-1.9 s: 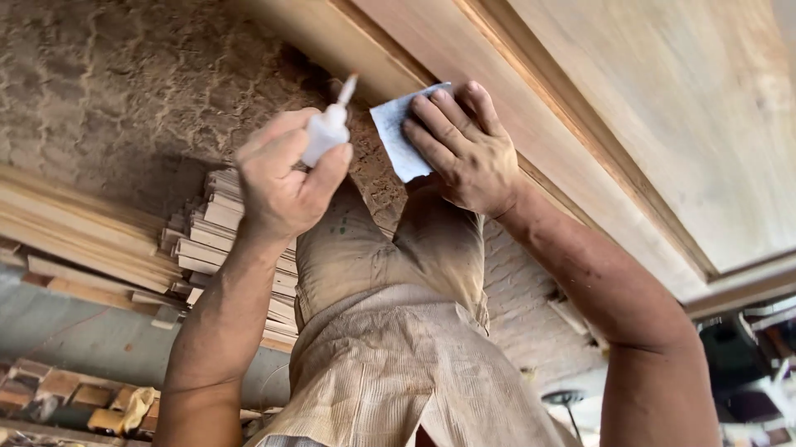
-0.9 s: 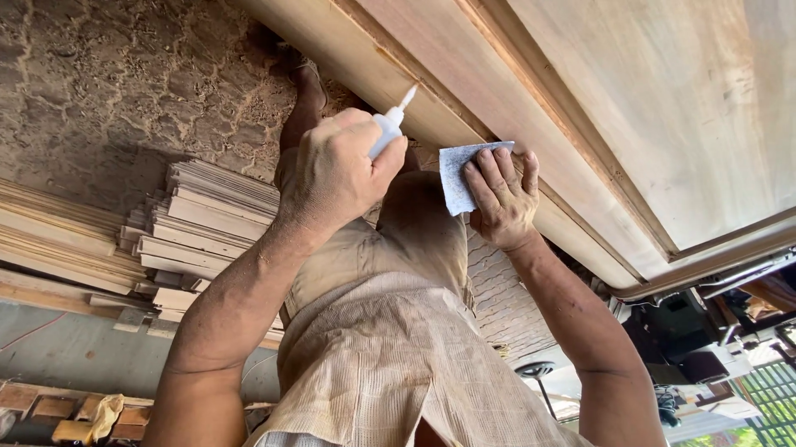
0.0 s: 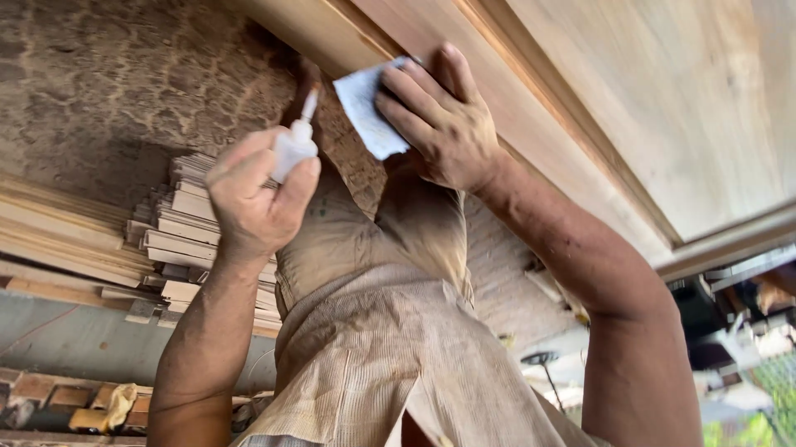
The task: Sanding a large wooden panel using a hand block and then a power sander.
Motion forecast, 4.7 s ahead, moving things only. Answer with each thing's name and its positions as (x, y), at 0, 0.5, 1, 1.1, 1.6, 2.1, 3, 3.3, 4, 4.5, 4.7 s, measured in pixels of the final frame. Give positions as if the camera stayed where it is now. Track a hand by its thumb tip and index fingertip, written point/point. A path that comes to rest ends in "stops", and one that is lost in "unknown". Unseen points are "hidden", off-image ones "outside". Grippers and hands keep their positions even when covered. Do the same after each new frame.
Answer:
small white glue bottle: (294, 150) (229, 154) (248, 178) (245, 176) (316, 179) (486, 212) (656, 264) (708, 292) (759, 227) (782, 167) hidden
light blue sandpaper piece: (373, 107) (369, 109) (358, 71) (369, 90) (404, 109) (460, 82) (688, 248) (793, 207) (780, 201) (780, 201) hidden
left hand: (313, 158)/(293, 187) (247, 162)/(239, 184) (268, 187)/(247, 215) (262, 185)/(248, 209) (342, 186)/(321, 180) (515, 227)/(492, 205) (651, 278)/(659, 256) (700, 303)/(709, 289) (594, 269)/(591, 249) (410, 237)/(376, 233) (368, 224)/(351, 229)
right hand: (382, 148)/(377, 96) (384, 132)/(365, 96) (372, 106)/(357, 52) (381, 117)/(368, 68) (413, 136)/(414, 89) (471, 129)/(474, 84) (708, 280)/(704, 273) (769, 251)/(765, 249) (760, 221)/(766, 224) (781, 165)/(795, 172) (728, 201)/(738, 209)

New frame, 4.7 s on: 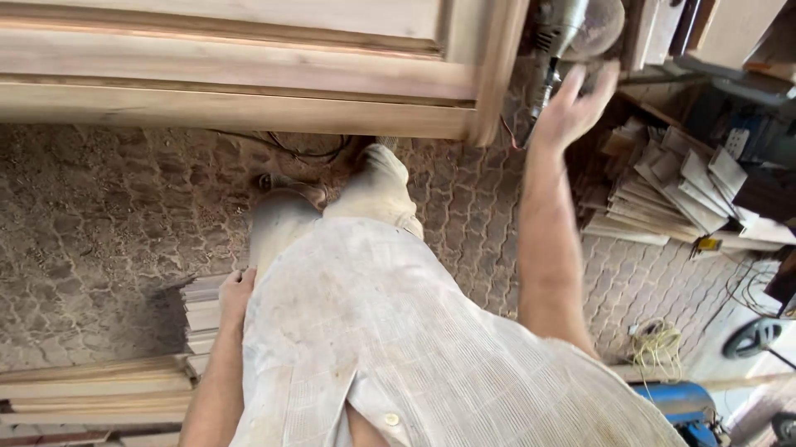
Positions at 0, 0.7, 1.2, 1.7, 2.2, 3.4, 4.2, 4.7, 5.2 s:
teal power disc sander: hidden hidden hidden outside outside (157, 190) (431, 127) (375, 105) (261, 100)
left hand: (252, 267)/(251, 278) (142, 286)/(144, 292) (6, 259)/(0, 264) outside outside (224, 272)/(226, 232) (401, 190)/(396, 190) (375, 163)/(372, 152) (290, 181)/(299, 185)
right hand: (582, 69)/(616, 68) (232, 163)/(235, 149) (109, 256)/(120, 238) (191, 201)/(213, 185) (22, 241)/(51, 223) (196, 182)/(250, 160) (390, 158)/(405, 147) (376, 140)/(383, 129) (270, 158)/(286, 136)

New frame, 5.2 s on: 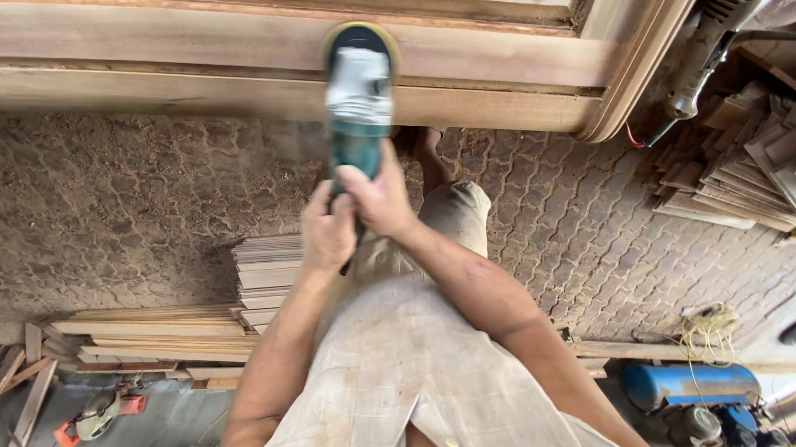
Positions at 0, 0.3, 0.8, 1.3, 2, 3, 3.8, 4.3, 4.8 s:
teal power disc sander: (358, 134) (448, 129) (412, 127) (462, 123) (351, 92) (147, 111) (167, 113) (9, 187) (437, 120)
left hand: (354, 193)/(362, 196) (429, 182)/(426, 173) (401, 182)/(399, 171) (441, 181)/(424, 165) (348, 153)/(347, 152) (152, 169)/(160, 183) (124, 167)/(157, 162) (14, 242)/(54, 228) (399, 167)/(400, 145)
right hand: (332, 166)/(348, 136) (414, 153)/(426, 131) (388, 155)/(400, 131) (445, 147)/(454, 122) (332, 118)/(344, 98) (138, 142)/(150, 115) (172, 131)/(184, 128) outside/(38, 185) (445, 134)/(431, 129)

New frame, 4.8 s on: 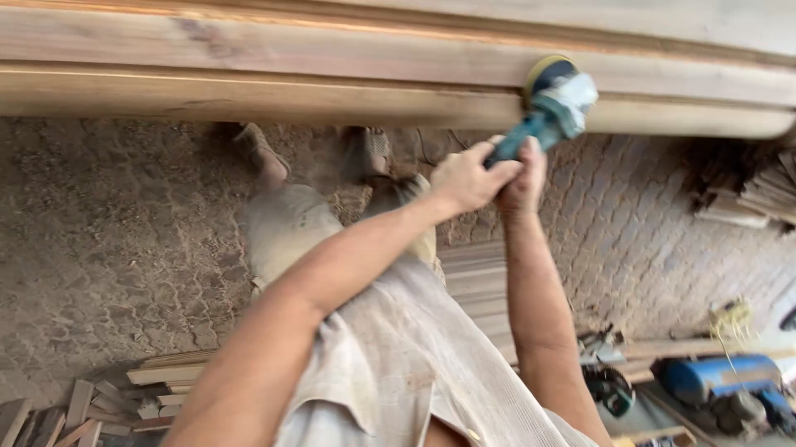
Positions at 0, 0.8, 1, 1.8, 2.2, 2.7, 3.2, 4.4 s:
teal power disc sander: (540, 127) outside outside outside outside outside outside outside
left hand: (518, 168)/(501, 147) outside/(28, 190) outside outside outside outside outside outside
right hand: (537, 139)/(519, 134) outside outside outside outside outside outside outside

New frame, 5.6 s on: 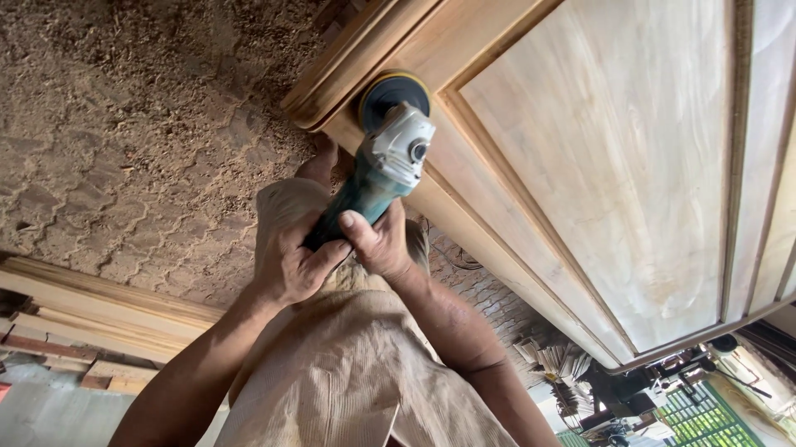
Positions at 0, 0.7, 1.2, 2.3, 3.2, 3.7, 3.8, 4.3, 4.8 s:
teal power disc sander: (376, 185) (338, 170) (329, 175) (385, 197) (400, 168) (368, 155) (372, 157) outside outside
left hand: (354, 240)/(341, 238) (314, 230)/(305, 228) (307, 235)/(298, 234) (393, 253)/(381, 235) (417, 228)/(422, 196) (408, 215)/(402, 186) (413, 207)/(402, 192) (583, 89)/(593, 58) (520, 74)/(512, 77)
right hand: (333, 210)/(350, 185) (284, 197)/(306, 182) (276, 205)/(298, 187) (348, 230)/(364, 193) (374, 231)/(382, 193) (361, 204)/(369, 159) (366, 201)/(375, 154) (552, 3)/outside (459, 27)/(464, 13)

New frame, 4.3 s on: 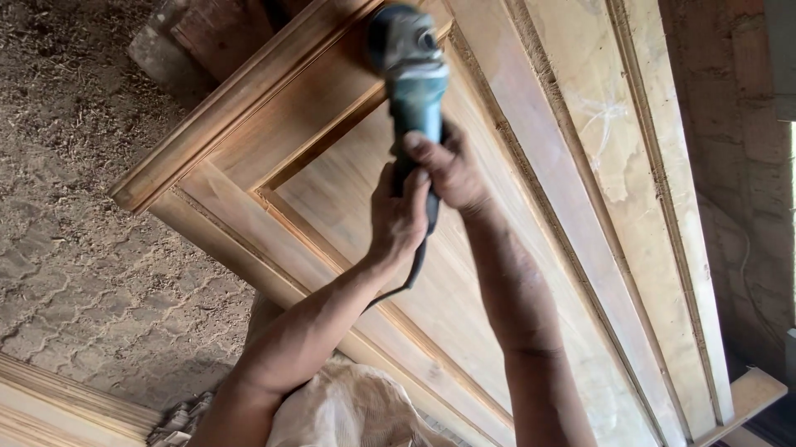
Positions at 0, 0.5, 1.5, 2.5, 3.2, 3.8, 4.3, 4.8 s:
teal power disc sander: (417, 102) (367, 104) (478, 72) (389, 106) (403, 87) (356, 132) (440, 85) (309, 151)
left hand: (432, 181)/(433, 163) (390, 170)/(389, 171) (482, 147)/(470, 161) (402, 173)/(397, 190) (415, 156)/(411, 171) (376, 197)/(373, 214) (443, 144)/(436, 158) (328, 214)/(330, 222)
right hand: (393, 131)/(394, 122) (339, 139)/(346, 129) (464, 107)/(459, 111) (362, 140)/(368, 142) (378, 117)/(384, 128) (332, 168)/(340, 165) (418, 111)/(416, 125) (274, 187)/(291, 183)

